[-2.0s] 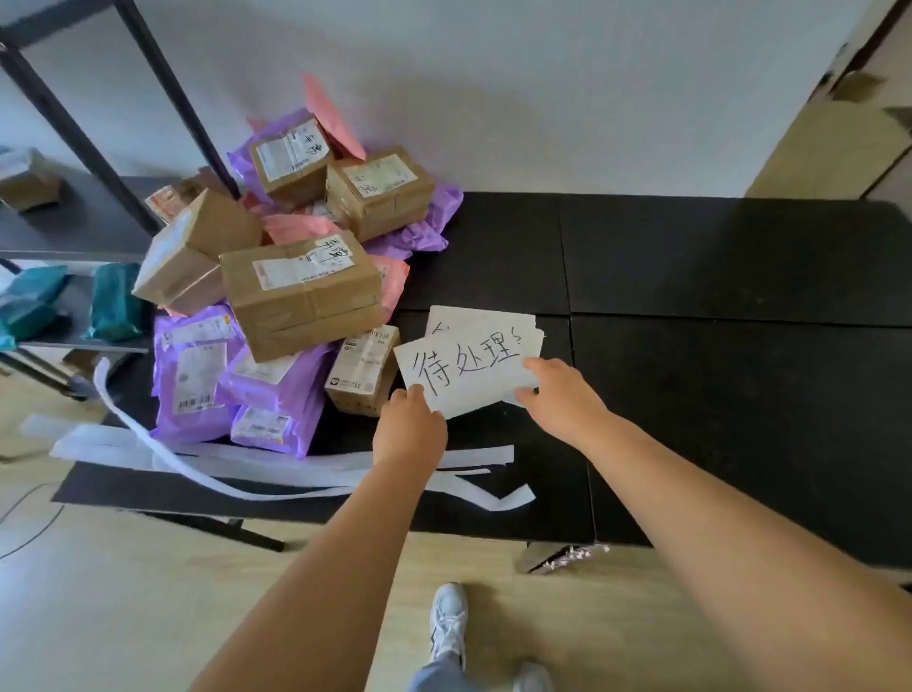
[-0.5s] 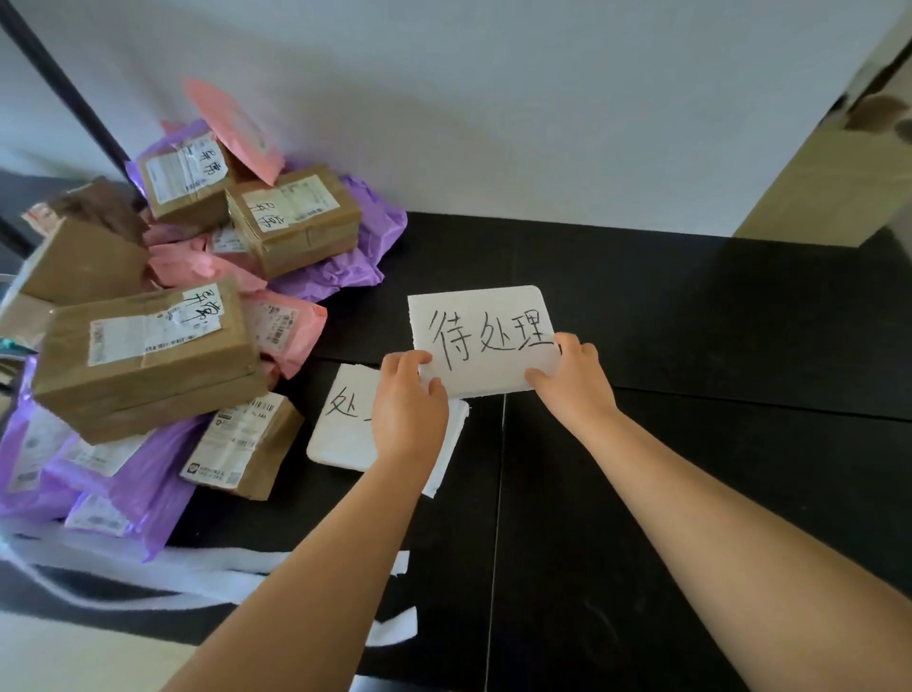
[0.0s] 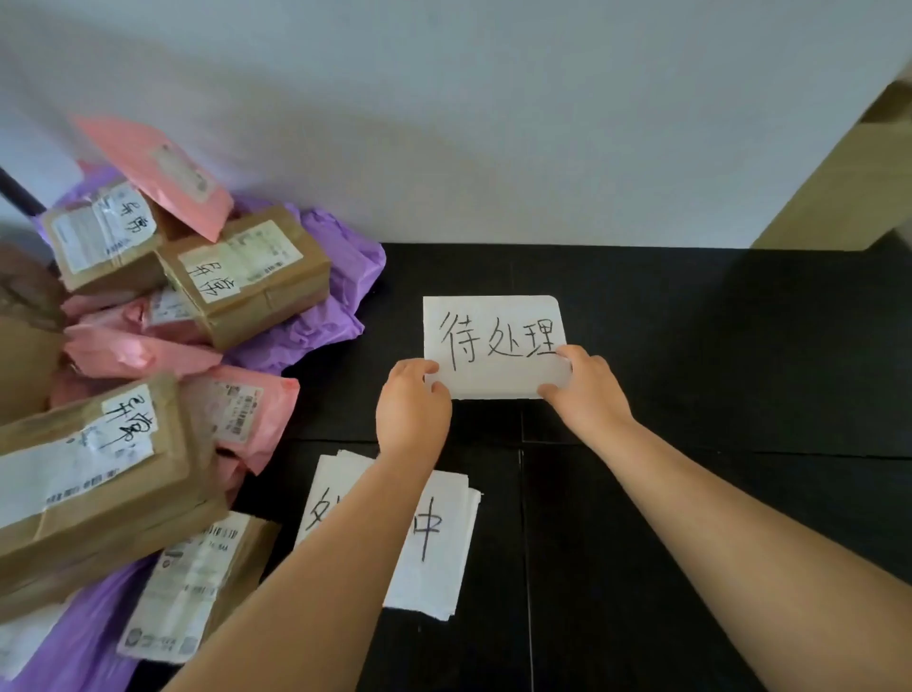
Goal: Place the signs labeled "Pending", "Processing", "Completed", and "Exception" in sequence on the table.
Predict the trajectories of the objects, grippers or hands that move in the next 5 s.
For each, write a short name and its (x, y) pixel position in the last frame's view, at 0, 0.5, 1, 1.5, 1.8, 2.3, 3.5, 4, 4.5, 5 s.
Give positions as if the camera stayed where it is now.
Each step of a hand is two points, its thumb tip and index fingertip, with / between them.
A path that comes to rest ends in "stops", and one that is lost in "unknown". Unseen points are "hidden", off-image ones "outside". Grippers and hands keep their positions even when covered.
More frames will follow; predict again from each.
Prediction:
white sign 待处理 (Pending): (494, 347) (459, 274) (457, 266) stops
white sign 处理中 (Processing): (413, 535) (413, 535) (413, 535) (413, 535) (413, 535) (413, 535) (504, 455) (632, 336) (617, 277) (595, 268)
left hand: (430, 378)/(430, 358) (419, 301)/(409, 286) (421, 284)/(415, 275) (427, 300)/(415, 276) (432, 352)/(429, 325) (366, 493)/(365, 452) (444, 500)/(425, 451) (578, 372)/(561, 344) (568, 304)/(564, 286) (554, 296)/(549, 277)
right hand: (543, 382)/(559, 344) (503, 298)/(507, 276) (489, 285)/(496, 266) (497, 291)/(504, 265) (495, 344)/(503, 311) (469, 486)/(474, 437) (576, 495)/(597, 444) (702, 358)/(706, 326) (673, 298)/(669, 282) (636, 292)/(636, 280)

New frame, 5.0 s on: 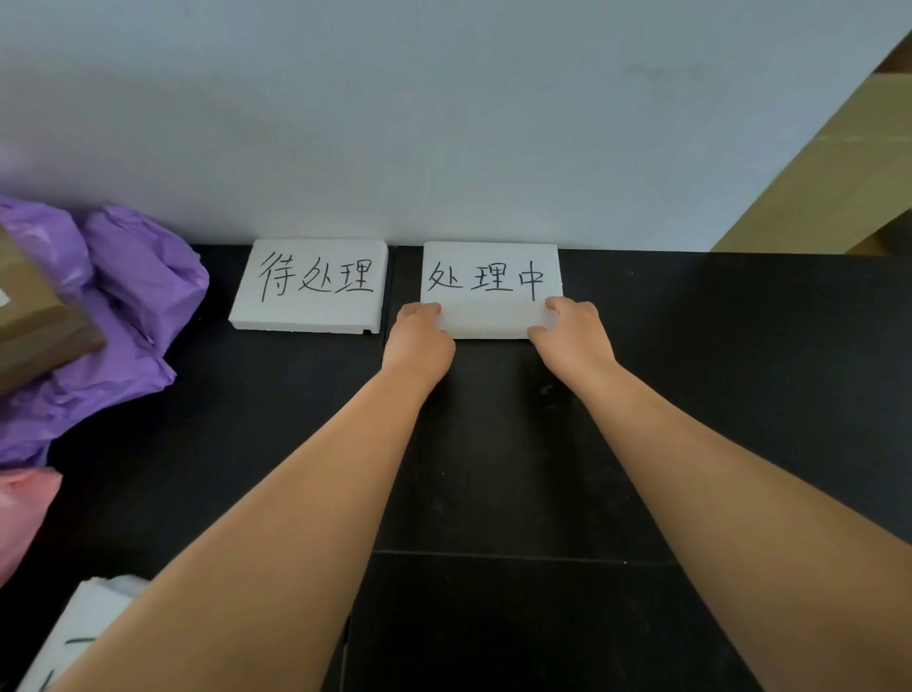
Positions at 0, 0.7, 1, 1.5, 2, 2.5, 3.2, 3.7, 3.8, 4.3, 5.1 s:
white sign 已完成 (Completed): (78, 632) (78, 632) (78, 632) (78, 632) (158, 683) outside outside (728, 657) (734, 622) (732, 428) (660, 291)
left hand: (428, 335)/(430, 303) (405, 391)/(391, 330) (318, 515)/(311, 432) outside/(55, 641) outside/(4, 685) outside outside outside outside/(629, 677) (672, 506)/(657, 453) (627, 322)/(620, 295)
right hand: (539, 329)/(546, 307) (525, 375)/(549, 317) (459, 470)/(491, 391) outside/(261, 643) outside outside outside outside outside (870, 510)/(862, 466) (746, 317)/(747, 292)

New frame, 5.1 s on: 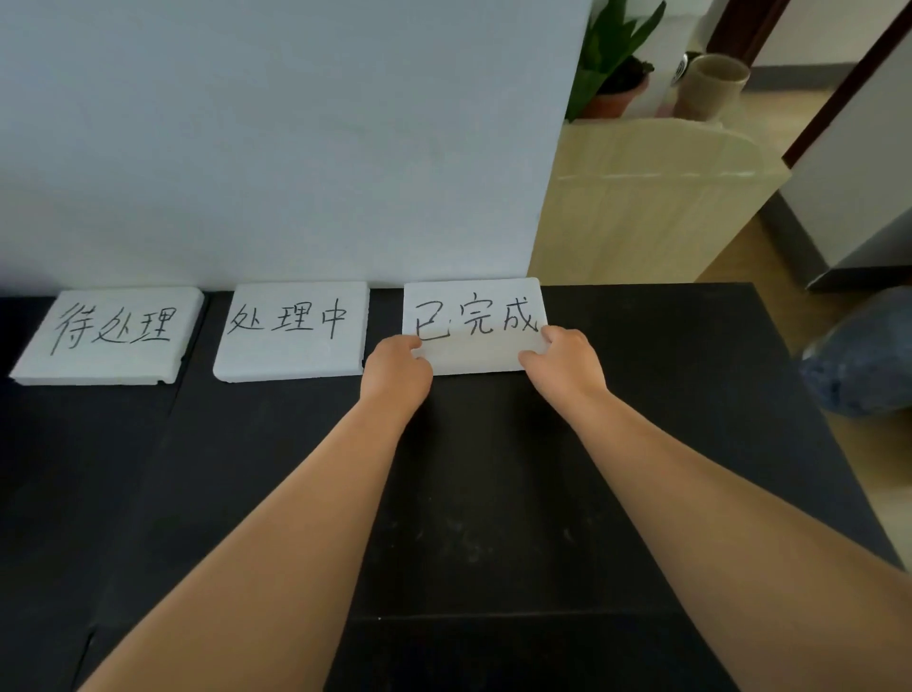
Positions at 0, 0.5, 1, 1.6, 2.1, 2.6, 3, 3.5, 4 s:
white sign 异常 (Exception): outside outside outside outside outside outside outside outside (619, 628)
left hand: (408, 362)/(414, 333) (395, 370)/(395, 323) (357, 508)/(333, 441) outside outside outside outside outside outside
right hand: (531, 351)/(542, 325) (528, 363)/(543, 326) (491, 443)/(505, 394) (223, 678)/(264, 590) outside outside outside outside outside

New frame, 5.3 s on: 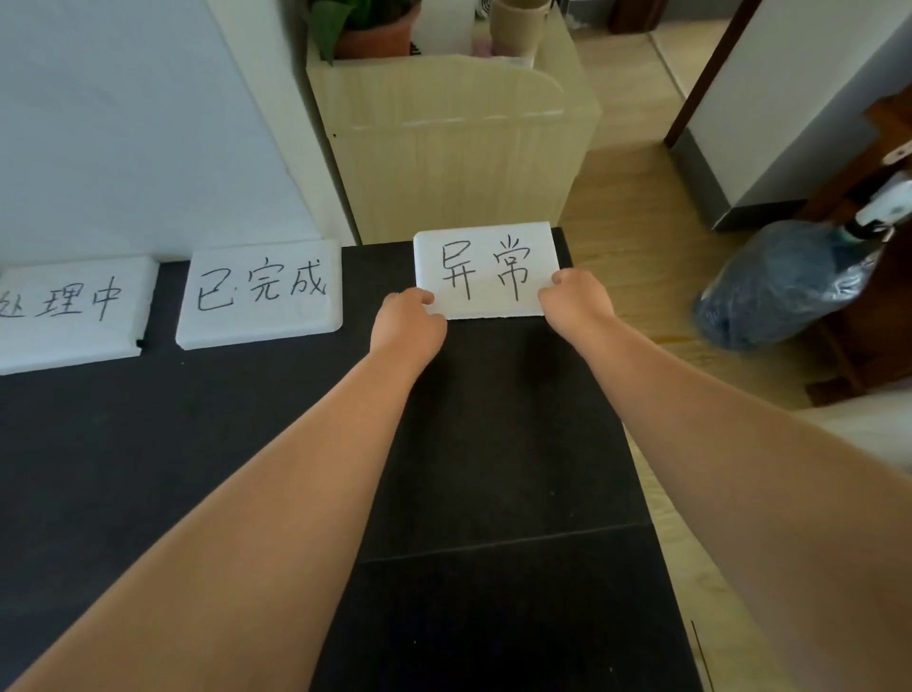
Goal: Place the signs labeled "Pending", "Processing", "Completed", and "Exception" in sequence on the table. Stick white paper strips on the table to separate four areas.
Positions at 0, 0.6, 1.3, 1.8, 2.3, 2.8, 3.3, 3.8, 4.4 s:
left hand: (432, 314)/(423, 287) (424, 381)/(417, 317) (297, 621)/(280, 520) outside outside outside outside outside outside
right hand: (556, 296)/(546, 289) (526, 333)/(549, 294) (396, 565)/(412, 470) outside outside outside outside outside outside

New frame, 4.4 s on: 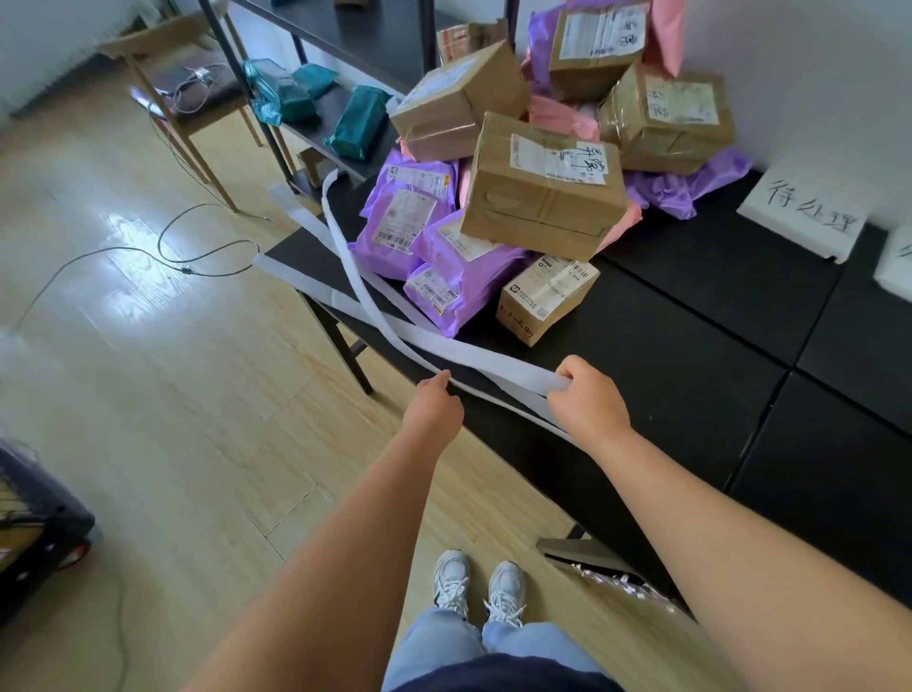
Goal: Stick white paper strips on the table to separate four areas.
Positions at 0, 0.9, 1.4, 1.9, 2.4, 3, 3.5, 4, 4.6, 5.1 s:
long white paper strip: (420, 360) (429, 371) (381, 342) (383, 326) (435, 296) (571, 331) (758, 371) (882, 427) outside (904, 393)
long white paper strip: (477, 358) (576, 374) stops
left hand: (446, 396)/(440, 364) (417, 387)/(422, 354) (389, 362)/(391, 350) (383, 312)/(387, 304) (463, 264)/(455, 263) (593, 330)/(616, 266) (742, 390)/(730, 329) (796, 442)/(799, 418) (894, 354)/(907, 347) (847, 382)/(827, 361)
right hand: (563, 391)/(560, 389) (502, 412)/(500, 391) (482, 396)/(479, 403) (473, 382)/(466, 393) (540, 407)/(548, 384) (630, 469)/(641, 446) (757, 559)/(773, 537) (833, 568)/(835, 560) (860, 475)/(852, 462) (836, 456)/(835, 444)

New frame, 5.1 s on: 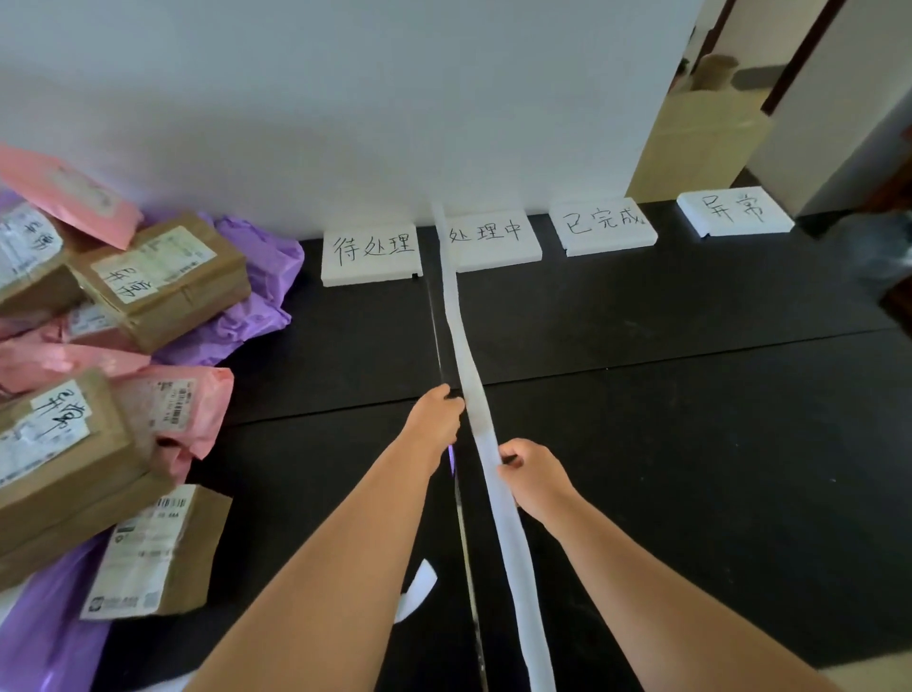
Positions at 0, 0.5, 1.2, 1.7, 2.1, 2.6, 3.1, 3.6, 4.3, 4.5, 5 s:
long white paper strip: (477, 407) (479, 420) (473, 430) (474, 445) (474, 442) (473, 440) (472, 449) (474, 451) (468, 427) (468, 421) (463, 399)
left hand: (460, 404)/(446, 386) (465, 420)/(462, 404) (454, 430)/(457, 403) (457, 450)/(464, 419) (455, 460)/(465, 421) (466, 466)/(466, 427) (474, 523)/(475, 479) (467, 512)/(475, 480) (414, 420)/(429, 389) (413, 396)/(427, 367) (420, 343)/(427, 320)
right hand: (502, 462)/(499, 445) (501, 482)/(497, 465) (491, 480)/(489, 467) (490, 483)/(492, 456) (491, 485)/(496, 463) (487, 521)/(481, 493) (493, 571)/(489, 527) (497, 582)/(492, 529) (480, 444)/(467, 423) (463, 399)/(463, 396) (460, 362)/(452, 355)

